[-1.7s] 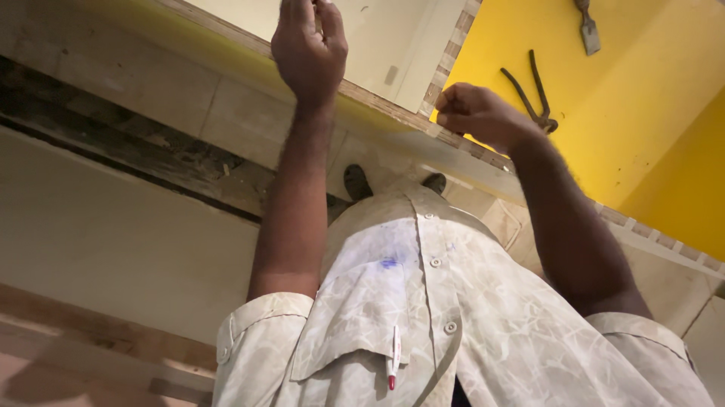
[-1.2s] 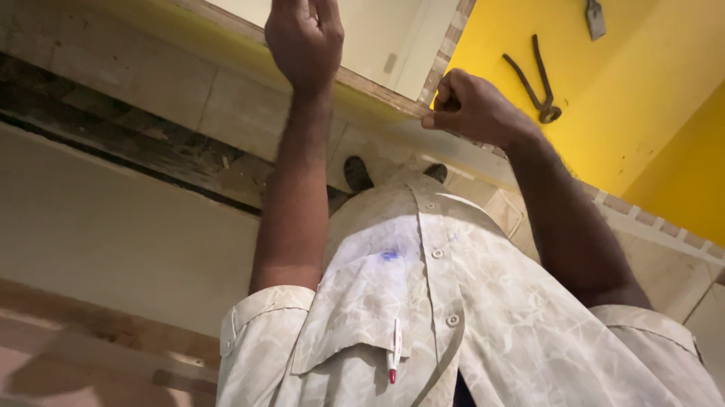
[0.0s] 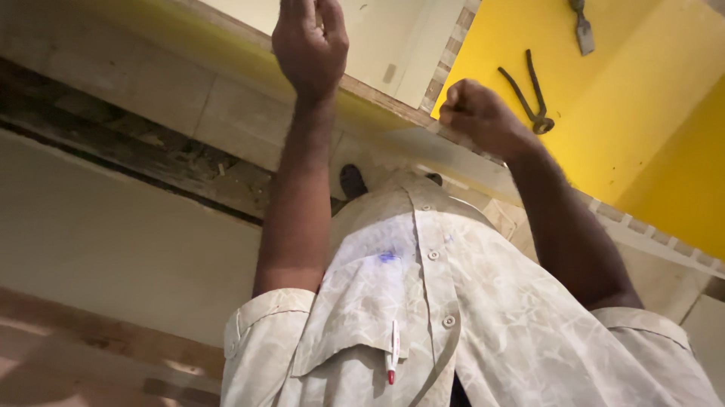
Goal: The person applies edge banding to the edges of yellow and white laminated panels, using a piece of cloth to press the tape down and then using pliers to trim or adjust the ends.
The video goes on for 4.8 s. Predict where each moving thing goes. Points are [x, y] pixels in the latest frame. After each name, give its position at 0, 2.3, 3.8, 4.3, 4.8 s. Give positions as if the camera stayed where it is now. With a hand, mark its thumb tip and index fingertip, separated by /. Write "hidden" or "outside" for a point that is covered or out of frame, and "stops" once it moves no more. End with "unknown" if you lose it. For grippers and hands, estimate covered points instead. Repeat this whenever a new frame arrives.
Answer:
crumpled wad of masking tape: [318, 19] hidden hidden outside [330, 7]
small bunch of masking tape scraps: hidden [497, 116] [560, 109] hidden hidden
left hand: outside outside/[295, 5] outside outside outside
right hand: [442, 119]/[450, 107] [467, 138]/[474, 120] [549, 116]/[545, 105] [495, 150]/[500, 136] [488, 156]/[504, 149]

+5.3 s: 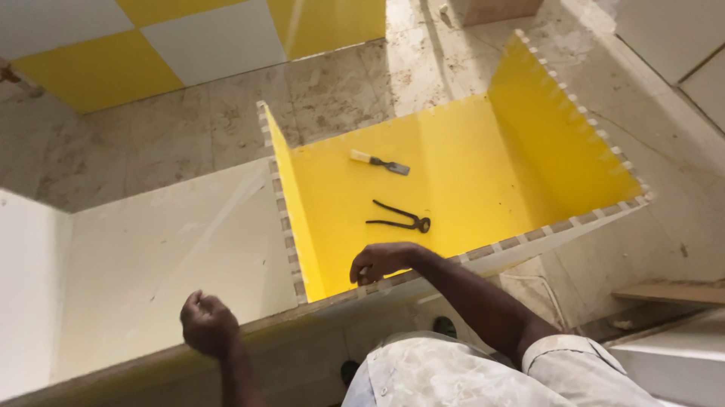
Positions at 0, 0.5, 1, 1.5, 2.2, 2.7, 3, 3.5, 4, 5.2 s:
small bunch of masking tape scraps: hidden [366, 301] [414, 265] [394, 246] [380, 277] [386, 276] [382, 283] hidden hidden hidden
left hand: [200, 299]/[198, 295] [203, 295]/[200, 290] [206, 295]/[204, 290] [203, 300]/[200, 295] [202, 302]/[198, 297] [199, 303]/[196, 298] [199, 303]/[195, 298] [199, 305]/[196, 299] [202, 299]/[201, 294] [224, 283]/[219, 280]
right hand: [365, 282]/[358, 280] [383, 307]/[380, 304] [421, 256]/[427, 249] [389, 260]/[375, 237] [376, 302]/[375, 279] [379, 299]/[381, 275] [382, 287]/[378, 280] [391, 293]/[389, 293] [434, 253]/[450, 253] [411, 271]/[418, 257]

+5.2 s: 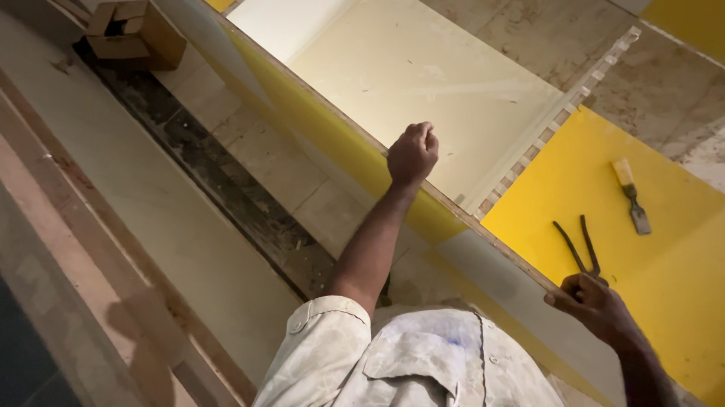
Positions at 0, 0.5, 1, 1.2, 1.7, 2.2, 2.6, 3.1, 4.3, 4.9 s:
left hand: [430, 133]/[429, 126] [430, 133]/[429, 127] [429, 135]/[428, 128] [429, 135]/[430, 128] [413, 138]/[412, 133] [417, 130]/[419, 126] stops
right hand: [549, 297]/[563, 296] [553, 303]/[579, 304] [576, 304]/[570, 300] [583, 302]/[586, 300] [574, 361]/[572, 361] [603, 312]/[605, 300] [562, 311]/[574, 307] [555, 313]/[577, 315] [561, 322]/[568, 312] [579, 330]/[577, 321]

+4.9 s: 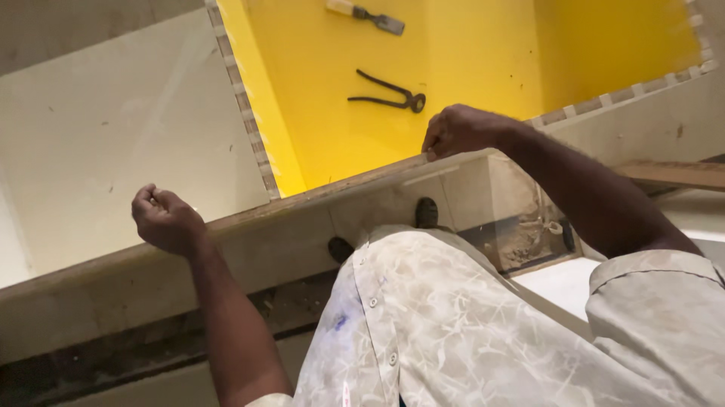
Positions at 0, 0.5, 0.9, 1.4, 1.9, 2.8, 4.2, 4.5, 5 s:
crumpled wad of masking tape: [154, 200] [153, 200] [156, 198] [154, 199] [151, 200] [258, 168] hidden hidden [221, 177]
small bunch of masking tape scraps: [419, 149] [420, 147] [422, 144] hidden hidden [410, 150] hidden [397, 145] [427, 115]
left hand: [155, 196]/[151, 189] [156, 194]/[152, 187] [155, 189]/[151, 184] [162, 192]/[159, 187] [154, 195]/[149, 189] [268, 151]/[263, 147] [245, 153]/[240, 148] [226, 170]/[223, 165] [223, 156]/[220, 152]
right hand: [432, 159]/[427, 151] [415, 167]/[410, 150] [415, 167]/[421, 150] [427, 158]/[423, 154] [458, 192]/[463, 189] [408, 170]/[405, 155] [398, 156]/[386, 154] [392, 161]/[391, 153] [445, 187]/[451, 185]

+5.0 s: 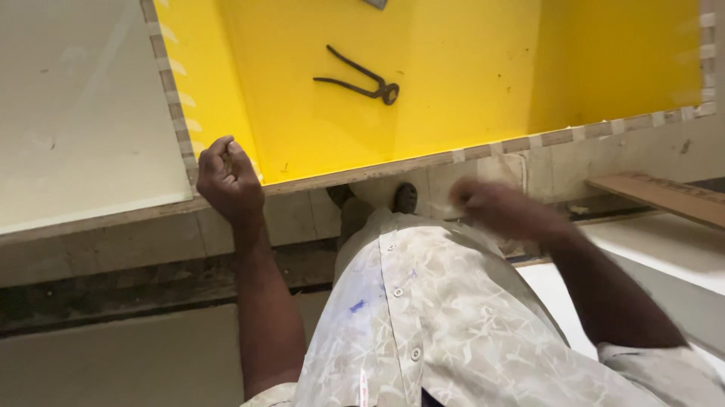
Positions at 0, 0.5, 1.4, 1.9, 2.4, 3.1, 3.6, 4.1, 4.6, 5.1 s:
small bunch of masking tape scraps: [448, 125] [489, 97] [454, 155] hidden hidden [462, 144] [455, 185] [568, 119] [484, 150] [480, 148]
short strip of masking tape: [458, 156] [458, 156] [453, 179] hidden hidden [455, 171] [459, 186] hidden hidden hidden
short strip of masking tape: [496, 149] [496, 149] [496, 149] [496, 149] [496, 149] [496, 149] [496, 149] [496, 149] [483, 176] [474, 180]
right hand: [458, 206]/[463, 203] [477, 110]/[473, 101] [444, 184]/[444, 165] [445, 181]/[452, 157] [439, 178]/[445, 156] [452, 163]/[444, 155] [469, 190]/[470, 189] [545, 122]/[553, 117] [471, 178]/[465, 148] [463, 176]/[481, 154]

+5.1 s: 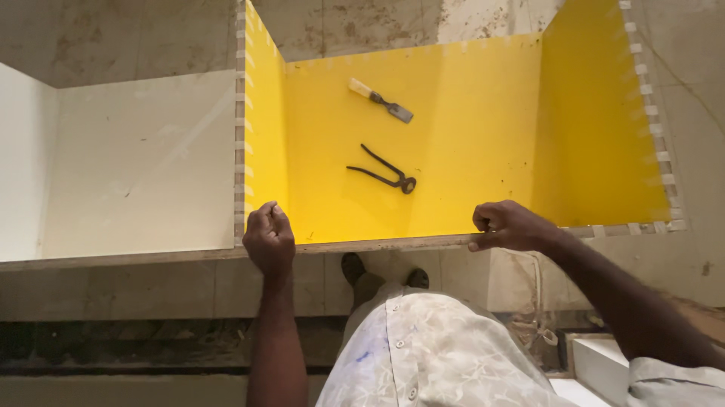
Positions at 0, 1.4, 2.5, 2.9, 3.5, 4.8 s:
crumpled wad of masking tape: hidden [269, 216] [278, 226] hidden hidden [375, 295]
small bunch of masking tape scraps: [486, 224] hidden [526, 219] hidden hidden hidden
short strip of masking tape: [473, 242] [513, 281] hidden hidden hidden hidden
left hand: [276, 207]/[273, 203] [274, 203]/[272, 199] [282, 211]/[280, 207] [346, 254]/[345, 248] [371, 312]/[370, 304] [358, 274]/[354, 264]
right hand: [471, 247]/[487, 230] [507, 288]/[510, 283] [505, 244]/[517, 224] [515, 252]/[533, 232] [517, 251]/[536, 232] [408, 275]/[404, 275]

